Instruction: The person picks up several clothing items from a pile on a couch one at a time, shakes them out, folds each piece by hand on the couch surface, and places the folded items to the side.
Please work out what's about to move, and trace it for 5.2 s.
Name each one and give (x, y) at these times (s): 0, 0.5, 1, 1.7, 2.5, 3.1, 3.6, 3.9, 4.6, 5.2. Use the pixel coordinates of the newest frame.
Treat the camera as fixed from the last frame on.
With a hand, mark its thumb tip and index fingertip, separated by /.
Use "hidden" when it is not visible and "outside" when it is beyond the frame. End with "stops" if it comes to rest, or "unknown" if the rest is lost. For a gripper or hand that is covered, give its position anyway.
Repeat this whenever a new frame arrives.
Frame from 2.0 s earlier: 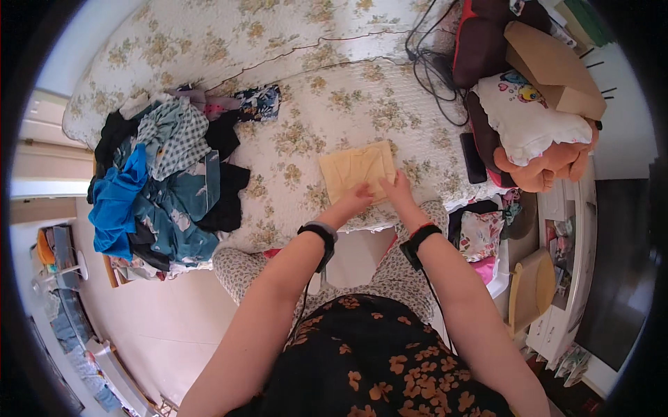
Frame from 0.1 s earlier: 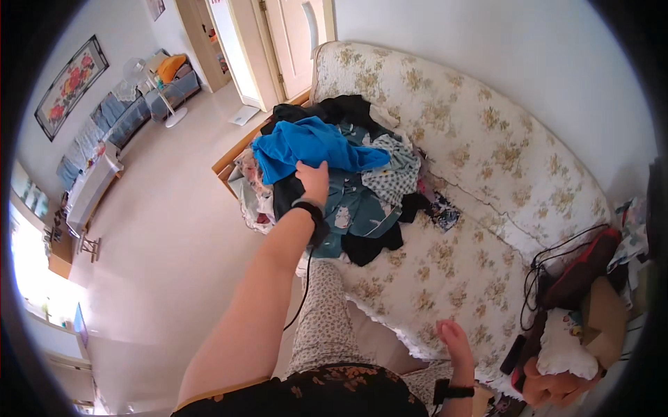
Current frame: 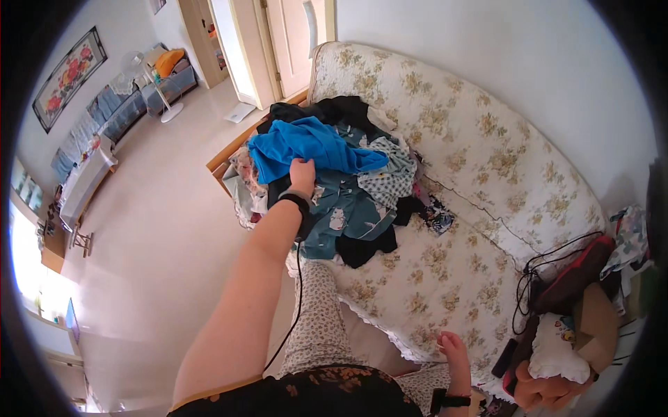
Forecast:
bright blue polo shirt: (306, 148) (402, 189) (496, 301) (554, 299) (433, 328) (498, 290) (459, 308) (450, 326) (452, 318) (460, 313)
left hand: (312, 158)/(301, 158) (392, 127)/(402, 132) (464, 224)/(472, 236) (451, 281)/(457, 271) (479, 290)/(480, 280) (422, 274)/(419, 285) (451, 214)/(462, 223) (489, 273)/(485, 273) (465, 262)/(464, 267) (445, 249)/(444, 249)
right hand: (444, 337)/(441, 333) (451, 294)/(469, 270) (557, 277)/(548, 266) unknown

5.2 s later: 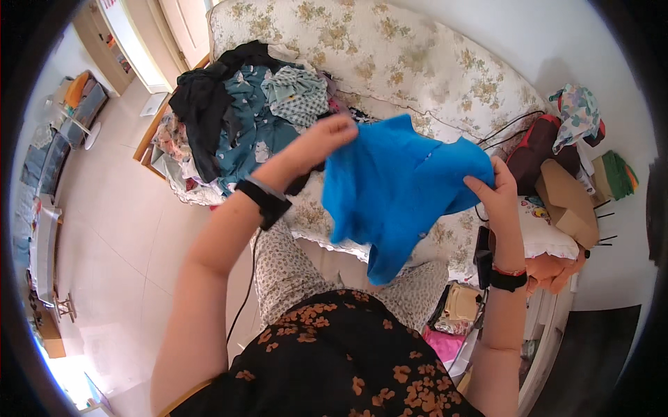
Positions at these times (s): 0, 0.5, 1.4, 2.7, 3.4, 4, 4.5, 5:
bright blue polo shirt: (397, 188) (412, 119) (416, 157) (418, 209) (432, 221) (422, 230) (425, 146) (471, 135)
left hand: (359, 135)/(360, 138) (368, 11)/outside (346, 61)/(334, 70) (389, 195)/(416, 155) (387, 188)/(395, 182) (402, 211)/(406, 194) (483, 87)/(480, 70) outside
right hand: (465, 182)/(471, 162) (551, 119)/(556, 118) (532, 138)/(521, 142) (445, 227)/(437, 212) (476, 233)/(470, 223) (466, 219)/(457, 211) (427, 201)/(424, 184) (506, 220)/(508, 203)

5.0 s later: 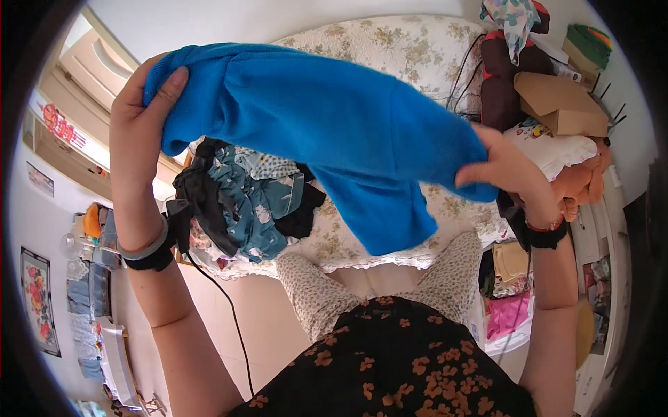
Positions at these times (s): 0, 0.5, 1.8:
bright blue polo shirt: (339, 130) (369, 146) (387, 209)
left hand: (187, 72)/(190, 59) (271, 71)/(262, 71) (326, 268)/(329, 265)
right hand: (460, 171)/(455, 153) (458, 111)/(457, 106) (440, 251)/(439, 245)

